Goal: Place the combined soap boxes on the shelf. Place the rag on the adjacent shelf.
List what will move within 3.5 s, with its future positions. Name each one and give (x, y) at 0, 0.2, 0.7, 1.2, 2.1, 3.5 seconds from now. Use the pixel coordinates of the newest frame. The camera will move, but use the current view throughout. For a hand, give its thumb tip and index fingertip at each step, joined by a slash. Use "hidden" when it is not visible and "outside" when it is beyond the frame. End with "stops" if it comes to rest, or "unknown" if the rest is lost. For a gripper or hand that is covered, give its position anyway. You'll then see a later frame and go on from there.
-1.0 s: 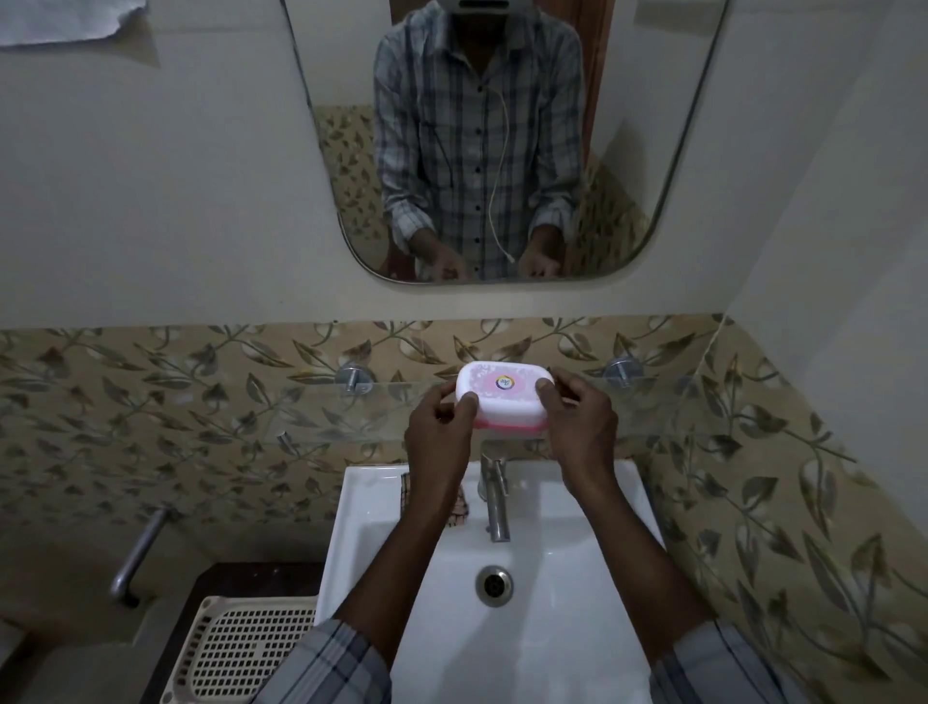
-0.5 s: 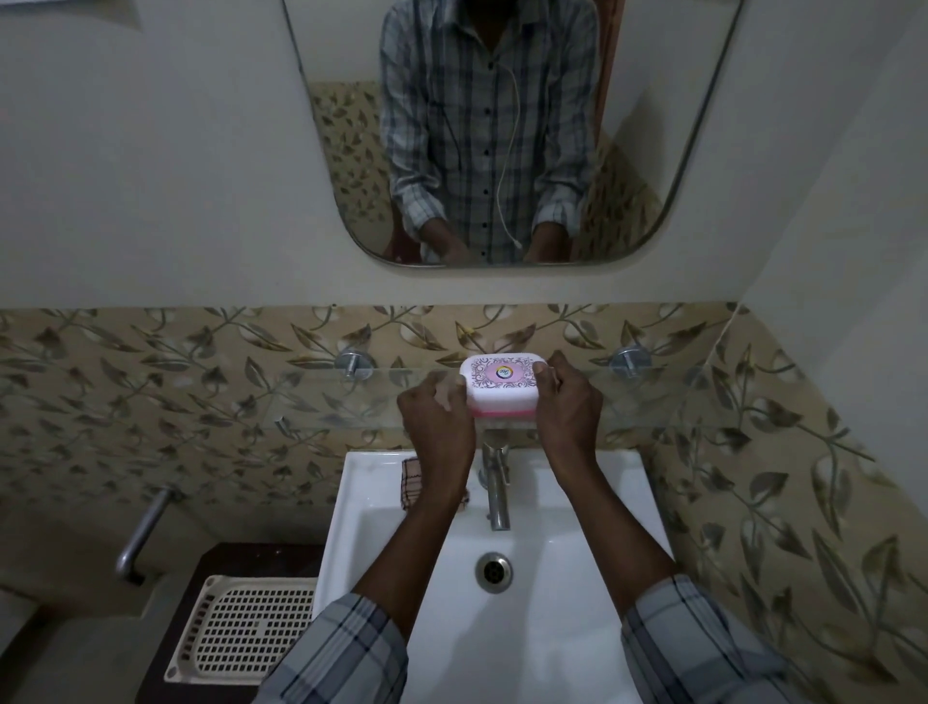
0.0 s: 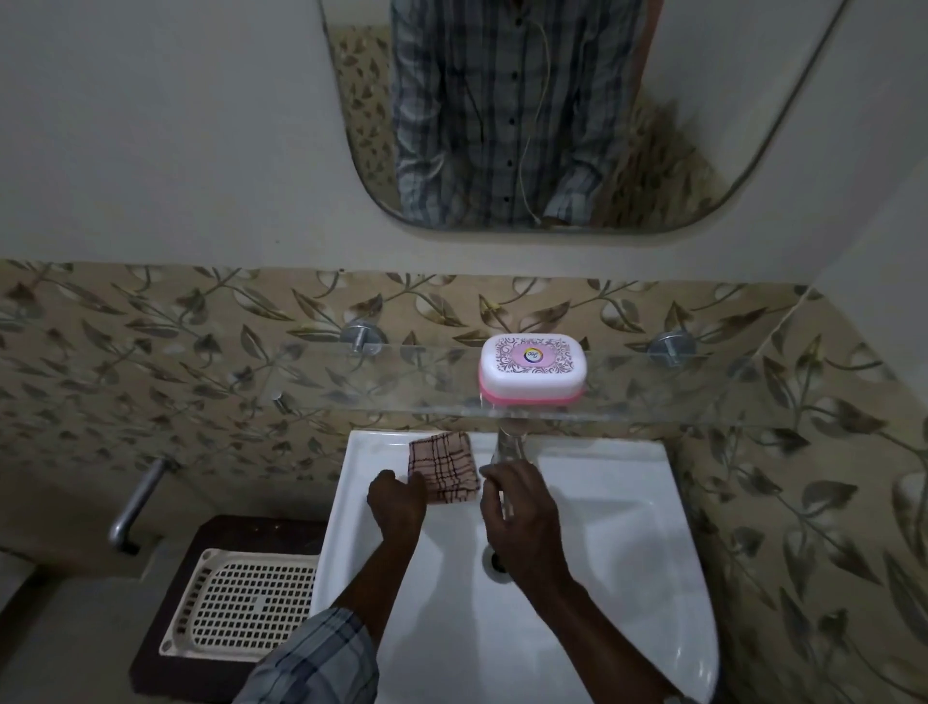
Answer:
pink checkered rag: (444, 467) (444, 466) (444, 477) (465, 492) (477, 513) (232, 614)
left hand: (418, 476)/(404, 491) (433, 478)/(401, 477) (437, 467)/(440, 470) (458, 479)/(470, 481) (406, 494)/(421, 494) (176, 609)/(181, 596)
right hand: (496, 486)/(488, 477) (502, 513)/(488, 496) (488, 495)/(477, 464) (463, 496)/(466, 475) (539, 473)/(521, 476) (293, 616)/(293, 600)

